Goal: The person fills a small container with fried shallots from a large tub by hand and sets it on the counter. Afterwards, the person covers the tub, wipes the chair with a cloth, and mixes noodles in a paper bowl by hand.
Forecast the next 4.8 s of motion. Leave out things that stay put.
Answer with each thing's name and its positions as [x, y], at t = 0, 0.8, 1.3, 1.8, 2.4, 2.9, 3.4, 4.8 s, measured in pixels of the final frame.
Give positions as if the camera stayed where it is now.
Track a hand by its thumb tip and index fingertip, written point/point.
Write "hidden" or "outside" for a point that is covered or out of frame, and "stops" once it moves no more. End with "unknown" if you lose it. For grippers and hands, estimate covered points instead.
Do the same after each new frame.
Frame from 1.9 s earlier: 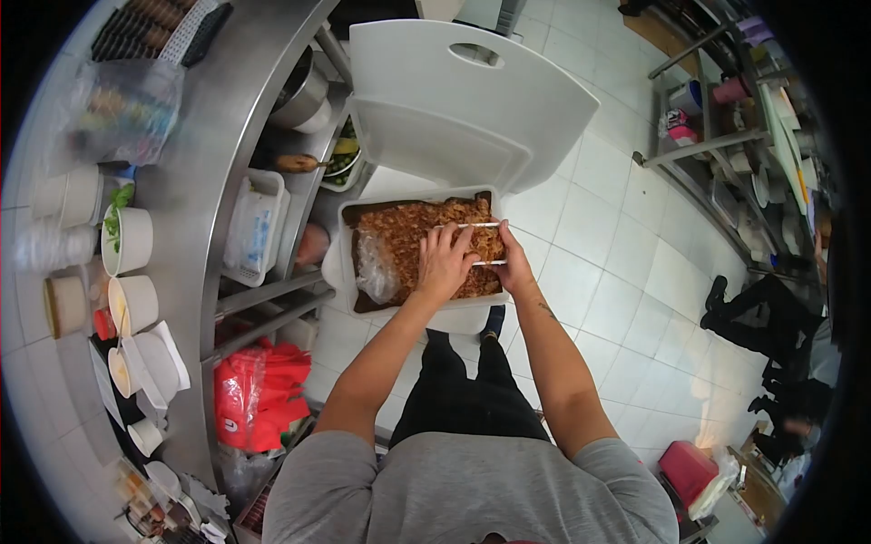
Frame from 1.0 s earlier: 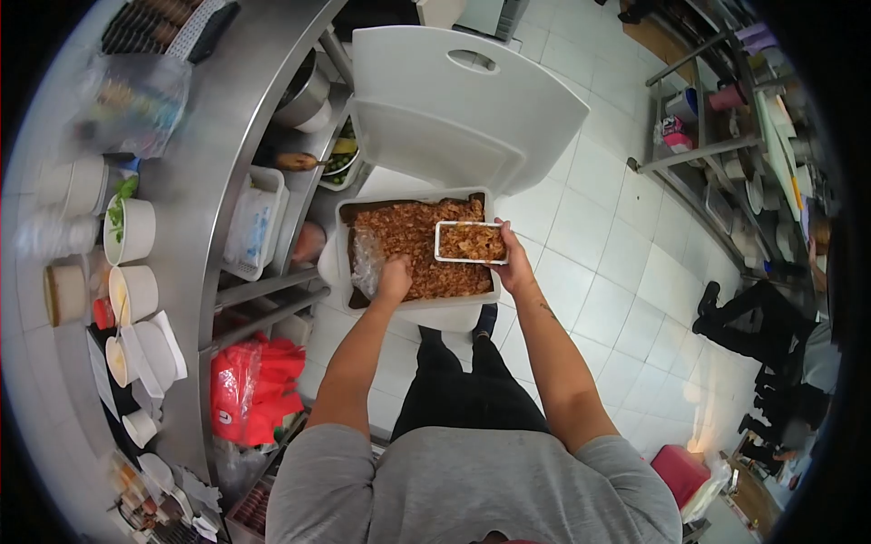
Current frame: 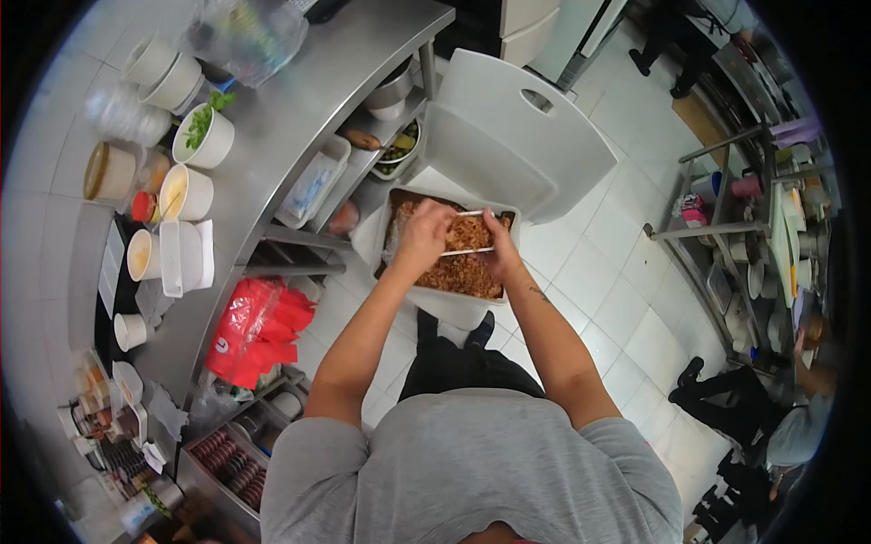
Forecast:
small white rectangular container of fried shallots: [460, 233] [489, 242] [453, 241] [432, 245] [444, 246] [462, 248] [459, 257] [367, 367]
left hand: [444, 220]/[453, 213] [433, 267]/[433, 263] [446, 249]/[449, 236] [414, 247]/[419, 232] [441, 258]/[430, 236] [432, 261]/[431, 244] [451, 274]/[438, 261] [336, 402]/[324, 389]
right hand: [489, 210]/[476, 215] [520, 221]/[506, 223] [471, 213]/[459, 224] [453, 212]/[442, 225] [463, 211]/[450, 224] [475, 206]/[461, 225] [463, 216]/[453, 234] [347, 332]/[357, 339]

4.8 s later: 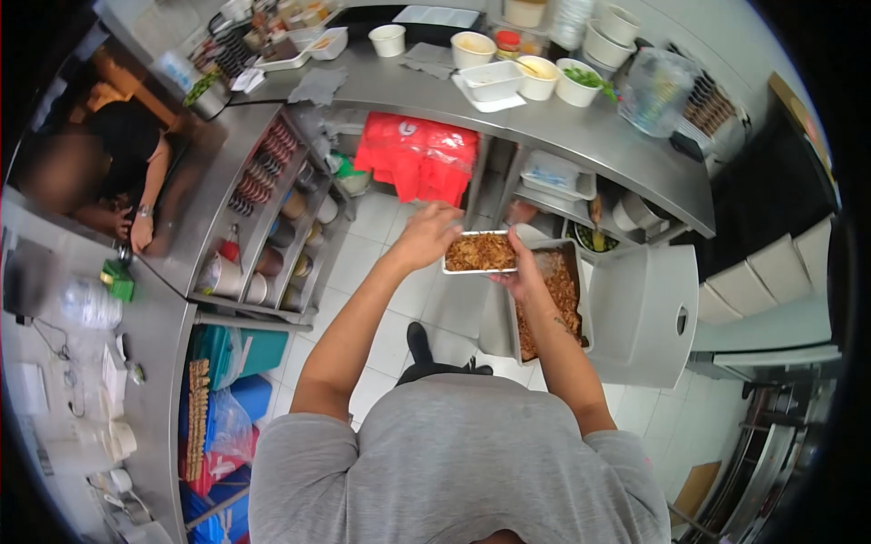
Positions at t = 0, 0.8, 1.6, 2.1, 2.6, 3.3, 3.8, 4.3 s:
small white rectangular container of fried shallots: [480, 253] [360, 214] [349, 144] [355, 97] [350, 48] [356, 34] stops
left hand: [456, 230]/[460, 218] [316, 220]/[295, 181] [339, 156]/[329, 110] [341, 104]/[332, 64] [347, 54]/[331, 33] [361, 34]/[344, 20] [394, 103]/[391, 102] [424, 99]/[429, 98]
right hand: [513, 228]/[496, 239] [370, 176]/[367, 193] [354, 111]/[351, 133] [364, 61]/[355, 87] [395, 68]/[394, 74] [392, 74]/[394, 76] [442, 77]/[442, 80] [540, 104]/[533, 115]

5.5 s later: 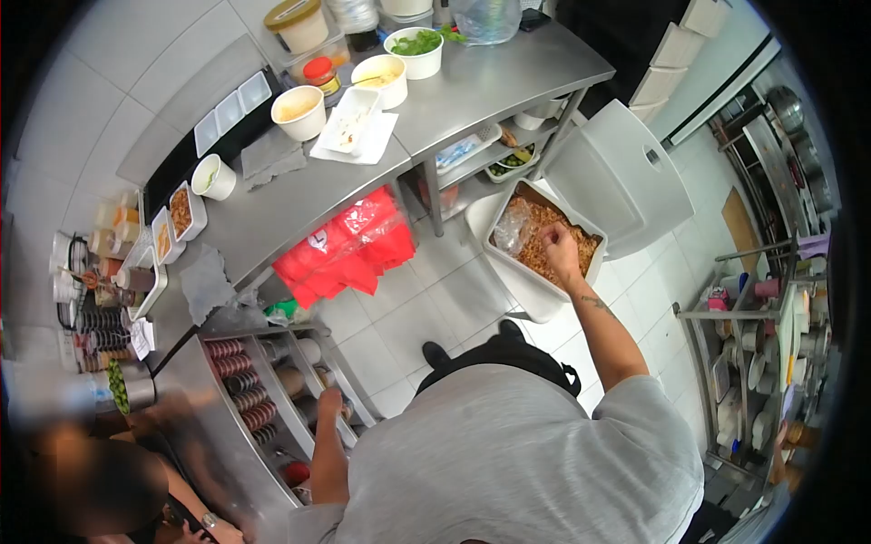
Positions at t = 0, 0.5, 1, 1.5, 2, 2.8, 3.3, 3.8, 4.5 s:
large plastic tub of fried shallots: [543, 241] [543, 241] [543, 241] [543, 241] [548, 245] [548, 263] [570, 305] [585, 308] [580, 313]
translucent plastic tub lid: [595, 184] [594, 190] [561, 207] [551, 237] [548, 241] [548, 260] [571, 303] [587, 306] [582, 312]
grey cleaning cloth: [205, 282] [205, 282] [205, 282] [205, 282] [205, 282] [205, 282] [433, 228] [584, 238] [613, 261]
left hand: [343, 397]/[341, 396] [443, 390]/[443, 385] [472, 374]/[469, 376] [493, 285]/[491, 297] [491, 243]/[483, 250] [255, 260]/[245, 259] [435, 241]/[427, 220] [581, 237]/[585, 235] [610, 264]/[616, 266]
right hand: [546, 236]/[545, 233] [625, 206]/[627, 191] [591, 239]/[581, 224] [565, 293]/[557, 273] [585, 284]/[586, 292] [594, 283]/[597, 289] [612, 333]/[615, 339] [623, 341]/[623, 344] [611, 346]/[608, 348]

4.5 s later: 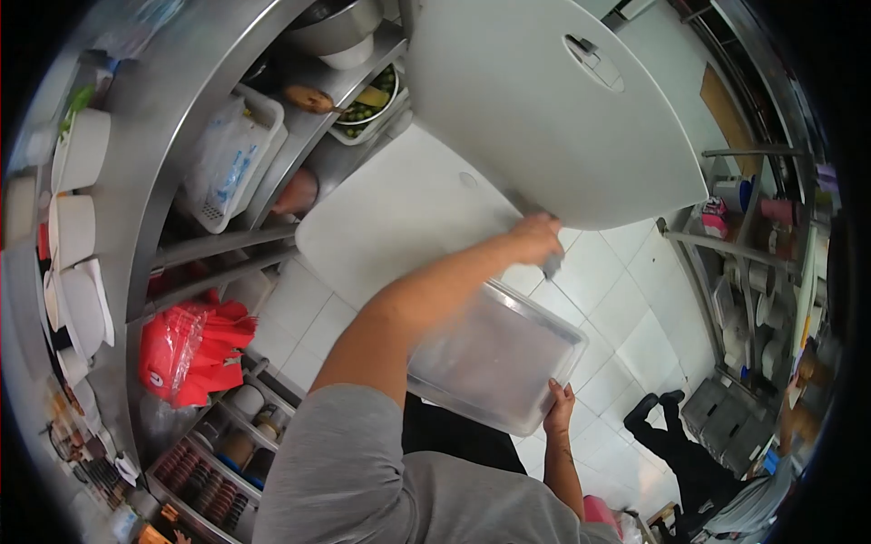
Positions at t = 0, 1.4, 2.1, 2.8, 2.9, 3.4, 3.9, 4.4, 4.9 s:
large plastic tub of fried shallots: [493, 356] [458, 180] stops
translucent plastic tub lid: [494, 356] [462, 174] stops
grey cleaning cloth: [547, 248] [349, 394] [173, 479] [122, 407] [121, 407] [118, 389] [104, 394] stops
empty white rectangular container with crumbs: [80, 307] [80, 307] [80, 307] [80, 307] [80, 307] [80, 307] [78, 277] [74, 284] [74, 284]
left hand: [542, 258]/[554, 257] [350, 410]/[345, 396] [161, 494]/[149, 475] [116, 424]/[112, 428] [116, 424]/[113, 429] [102, 403]/[102, 402] [81, 389]/[78, 380] [56, 338]/[55, 337] [88, 375]/[95, 381]
right hand: [553, 382]/[552, 376] [494, 345]/[491, 334] [148, 404]/[155, 400] [51, 224]/[60, 225] [51, 218]/[59, 217] [97, 258]/[97, 250] [93, 235]/[94, 231] [55, 234]/[59, 225] [54, 188]/[51, 159]

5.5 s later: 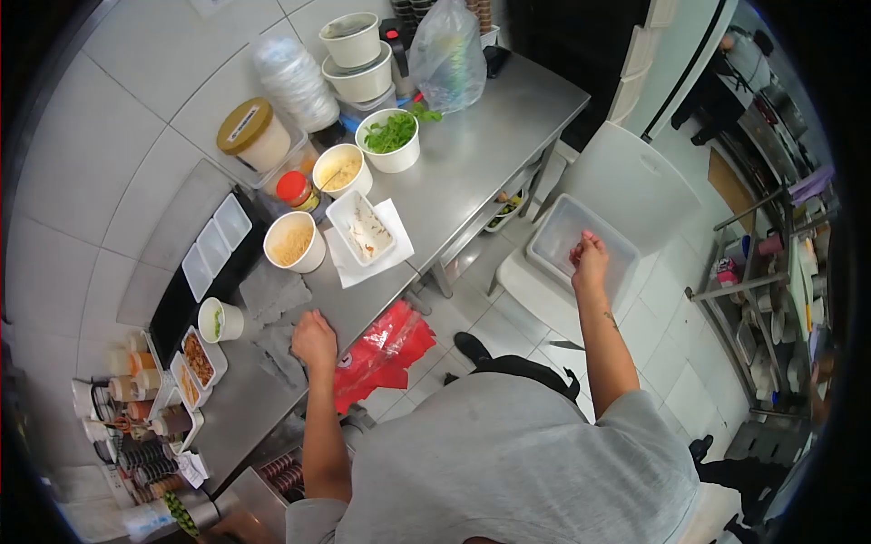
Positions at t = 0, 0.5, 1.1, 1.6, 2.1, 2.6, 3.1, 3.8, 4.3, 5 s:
stainless steel pot: hidden hidden hidden [558, 175] [611, 170] [591, 94] [606, 105] stops
left hand: [316, 310]/[314, 322] [321, 322]/[317, 331] [339, 309]/[337, 321] [339, 310]/[336, 323] [362, 319]/[357, 330] [563, 275]/[557, 272] [525, 252]/[517, 252] [549, 256]/[541, 254] [530, 260]/[522, 259] [571, 174]/[566, 167]
right hand: [583, 234]/[584, 231] [571, 259]/[574, 256] [536, 149]/[535, 154] [575, 203]/[574, 198] [626, 204]/[623, 195] [536, 123]/[538, 126] [618, 262]/[612, 271] [531, 465]/[508, 471] [527, 468]/[507, 476] [510, 460]/[497, 465]

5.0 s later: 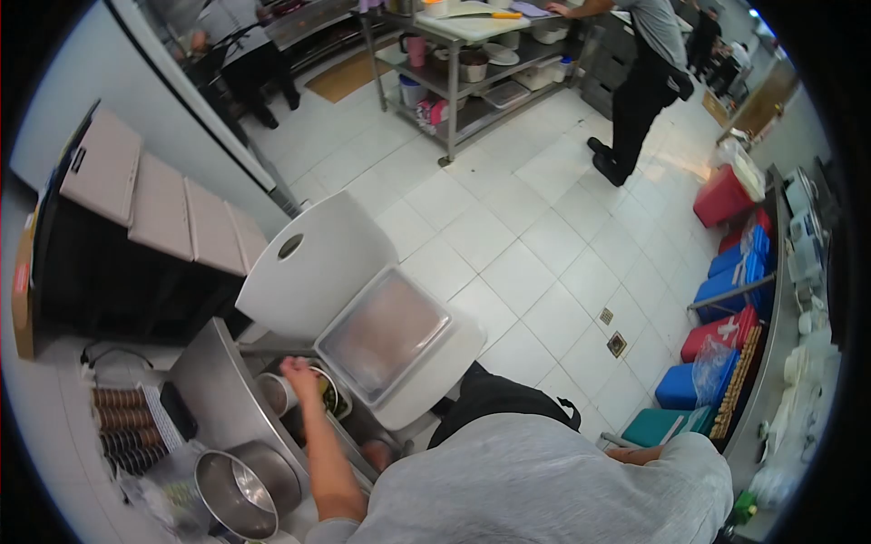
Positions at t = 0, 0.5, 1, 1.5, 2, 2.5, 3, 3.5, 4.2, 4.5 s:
left hand: [300, 357]/[291, 358] [250, 297]/[240, 307] [251, 297]/[236, 311] [252, 297]/[237, 312] [251, 297]/[237, 312] [252, 297]/[237, 313] [250, 296]/[235, 313] [268, 285]/[260, 290] [287, 415]/[277, 415] [294, 507]/[279, 508]
right hand: [586, 454]/[588, 457] [580, 460]/[581, 461] [579, 464]/[579, 464] [579, 465]/[579, 463] [579, 463]/[579, 462] [582, 458]/[582, 456] [573, 453]/[573, 451] [594, 426]/[590, 427] [482, 275]/[476, 281] [347, 341]/[348, 346]

